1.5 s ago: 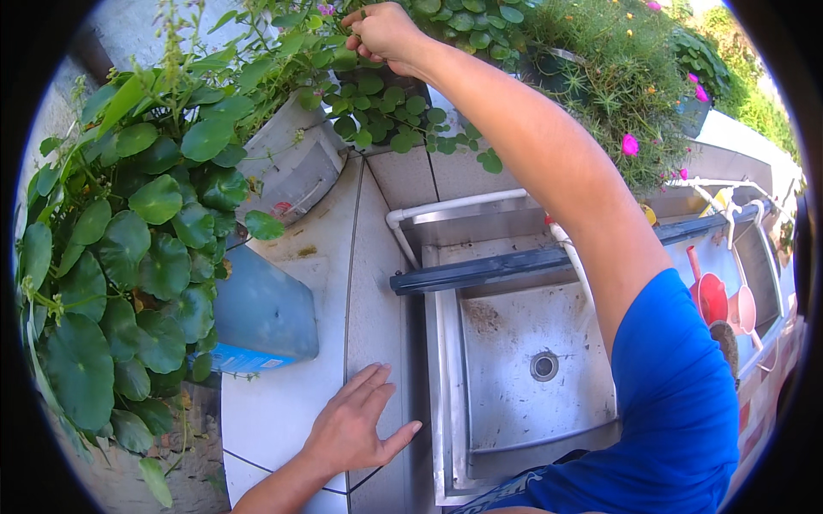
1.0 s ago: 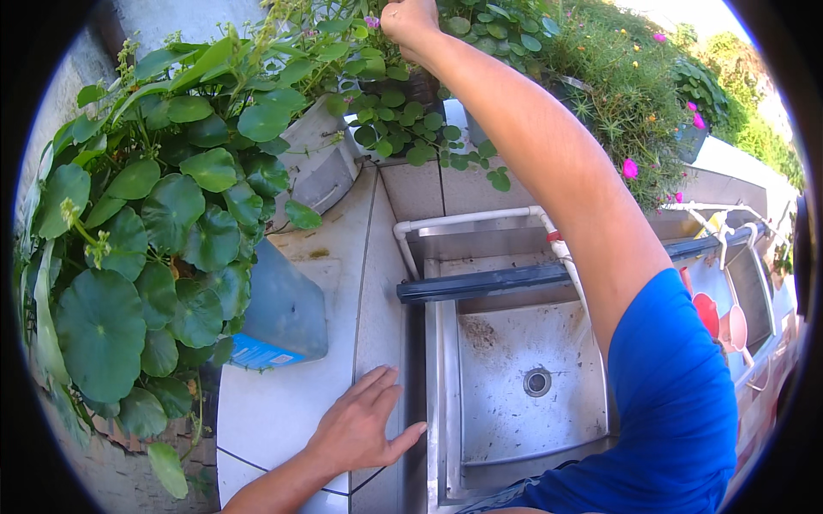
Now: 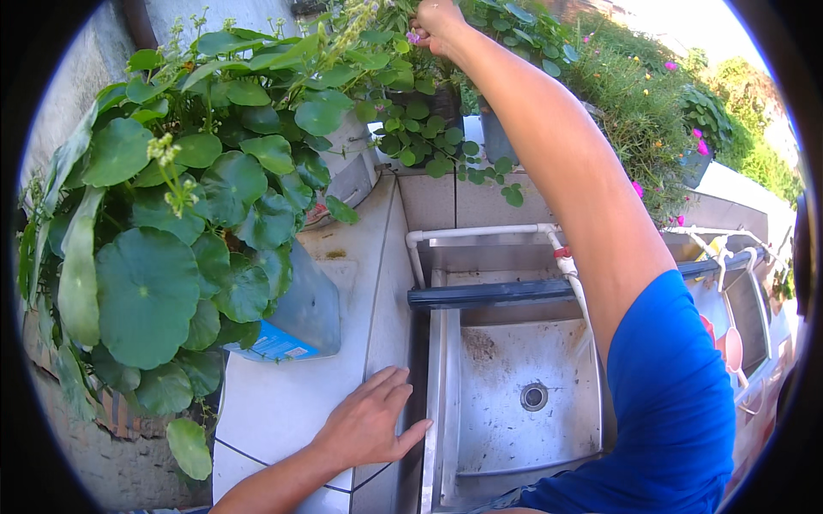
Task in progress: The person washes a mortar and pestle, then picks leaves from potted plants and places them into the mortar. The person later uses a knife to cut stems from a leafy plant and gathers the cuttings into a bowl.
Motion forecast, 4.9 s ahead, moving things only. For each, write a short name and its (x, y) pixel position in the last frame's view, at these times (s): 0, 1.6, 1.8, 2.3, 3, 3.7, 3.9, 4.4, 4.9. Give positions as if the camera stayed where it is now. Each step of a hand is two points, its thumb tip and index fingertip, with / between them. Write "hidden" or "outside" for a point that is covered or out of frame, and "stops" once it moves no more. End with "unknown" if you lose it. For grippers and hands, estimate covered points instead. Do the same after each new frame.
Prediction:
small bunch of green leaves: hidden (719, 377) (705, 394) (691, 394) (691, 394) (691, 394) hidden hidden hidden
left hand: (430, 421)/(409, 388) (393, 402)/(386, 372) (390, 402)/(384, 373) (391, 401)/(384, 371) (632, 422)/(643, 407) (522, 424)/(519, 419) (489, 431)/(495, 413) (425, 345)/(417, 345) (412, 368)/(408, 358)
right hand: (420, 12)/(413, 14) (721, 367)/(717, 368) (712, 392)/(708, 387) (720, 360)/(714, 369) (605, 369)/(602, 375) (572, 392)/(576, 394) (574, 390)/(582, 387) (606, 294)/(610, 293) (457, 41)/(460, 45)

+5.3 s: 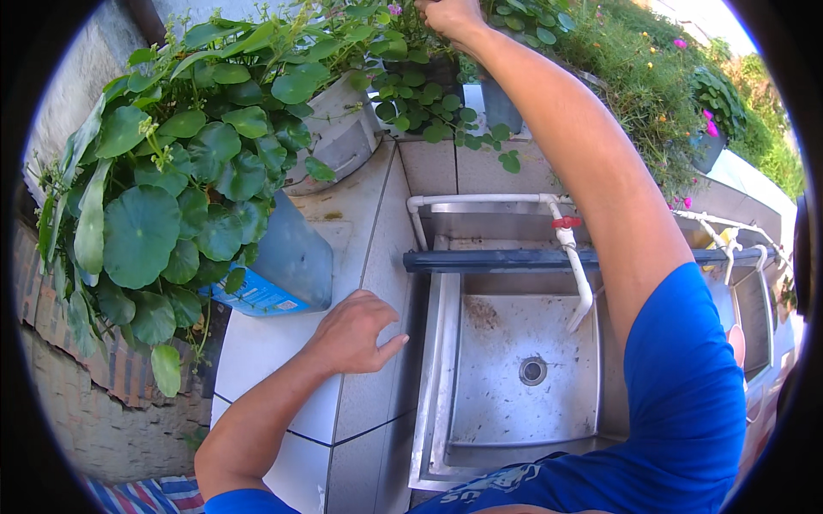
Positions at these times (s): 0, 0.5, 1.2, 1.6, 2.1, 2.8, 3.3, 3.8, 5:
bunch of narrow green leaves and sprigs: hidden hidden hidden hidden hidden hidden outside outside (517, 101)
left hand: (410, 331)/(401, 318) (407, 339)/(396, 324) (409, 337)/(398, 321) (408, 337)/(401, 319) (408, 337)/(400, 320) (407, 336)/(399, 321) (405, 338)/(396, 323) (408, 335)/(398, 321) (413, 306)/(404, 286)
right hand: outside (405, 24)/(403, 28) (404, 19)/(407, 22) outside outside outside/(419, 1) outside outside (515, 57)/(514, 78)

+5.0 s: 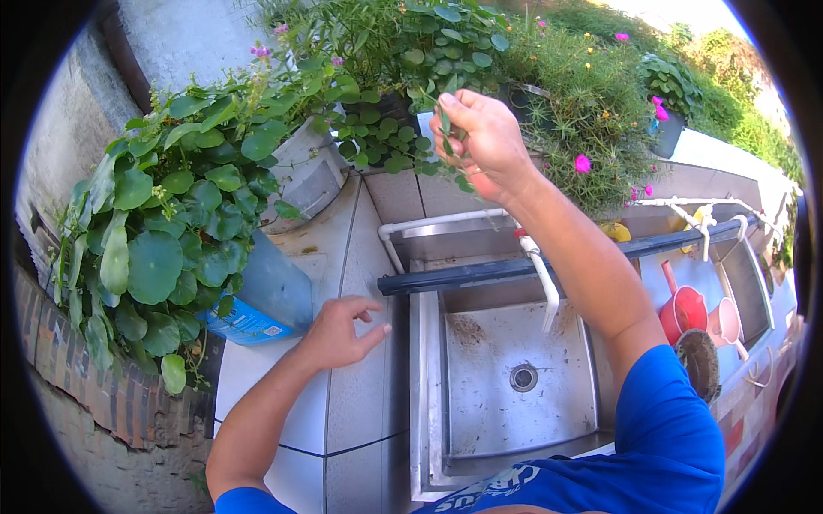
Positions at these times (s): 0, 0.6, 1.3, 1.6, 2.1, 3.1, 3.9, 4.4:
bunch of narrow green leaves and sprigs: (447, 131) (615, 274) (713, 369) (709, 347) (683, 378) hidden hidden hidden
left hand: (385, 324)/(376, 309) (501, 288)/(497, 279) (444, 307)/(439, 303) (434, 298)/(427, 295) (430, 300)/(424, 297) (325, 70)/(323, 71) (306, 60)/(296, 62) (275, 72)/(269, 70)
right hand: (441, 92)/(442, 111) (622, 258)/(617, 264) (709, 365)/(710, 361) (713, 350)/(712, 342) (694, 370)/(696, 365) (565, 235)/(572, 242) stops

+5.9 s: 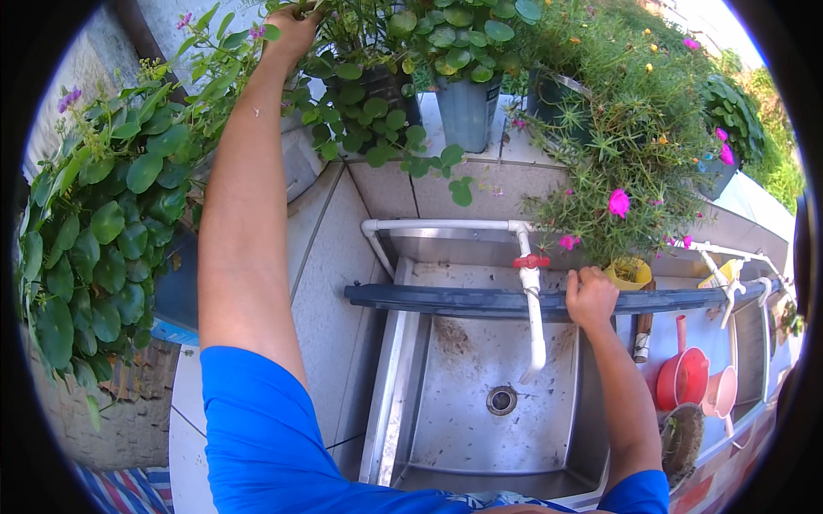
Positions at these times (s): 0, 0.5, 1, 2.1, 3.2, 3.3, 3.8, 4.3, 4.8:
left hand: (310, 16)/(295, 14) (289, 10)/(277, 12) (260, 53)/(253, 48) outside/(244, 8) (269, 14)/(286, 25) (257, 11)/(268, 20) outside/(262, 4) (276, 2)/(264, 4) outside/(277, 5)

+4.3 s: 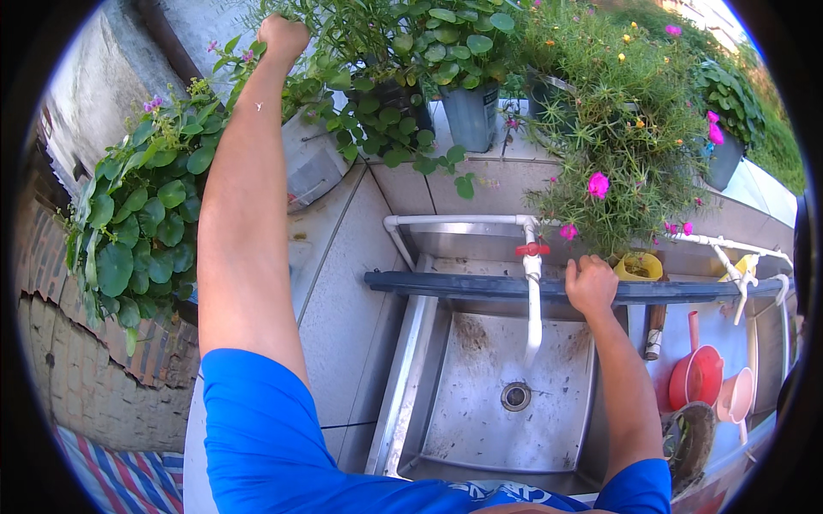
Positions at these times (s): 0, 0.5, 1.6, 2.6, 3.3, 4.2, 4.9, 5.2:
left hand: (297, 26)/(287, 28) (304, 23)/(299, 28) (321, 15)/(339, 27) (319, 15)/(328, 14) (329, 5)/outside (332, 8)/(330, 6) outside/(322, 7) (322, 1)/(306, 8)

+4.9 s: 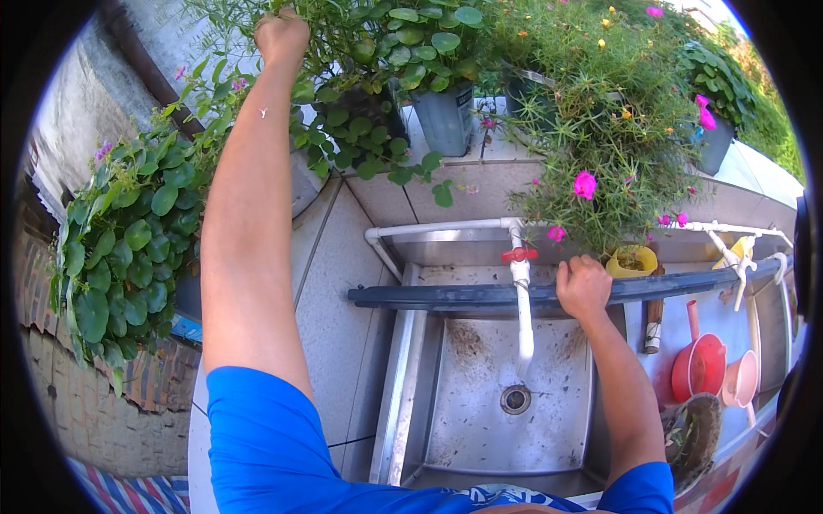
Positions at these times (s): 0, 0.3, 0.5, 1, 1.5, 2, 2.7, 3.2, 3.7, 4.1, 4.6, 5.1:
handful of green leaves: hidden hidden hidden hidden hidden hidden (337, 80) (364, 42) (358, 31) (353, 23) (340, 88) (409, 335)
left hand: (287, 7)/(281, 20) (279, 14)/(265, 23) (288, 17)/(279, 14) (290, 26)/(295, 4) (285, 13)/(282, 0) (280, 8)/(275, 8) (315, 55)/(328, 58) (349, 30)/(361, 36) (345, 16)/(349, 21) (339, 6)/(345, 14) (335, 70)/(355, 70) (413, 310)/(418, 322)

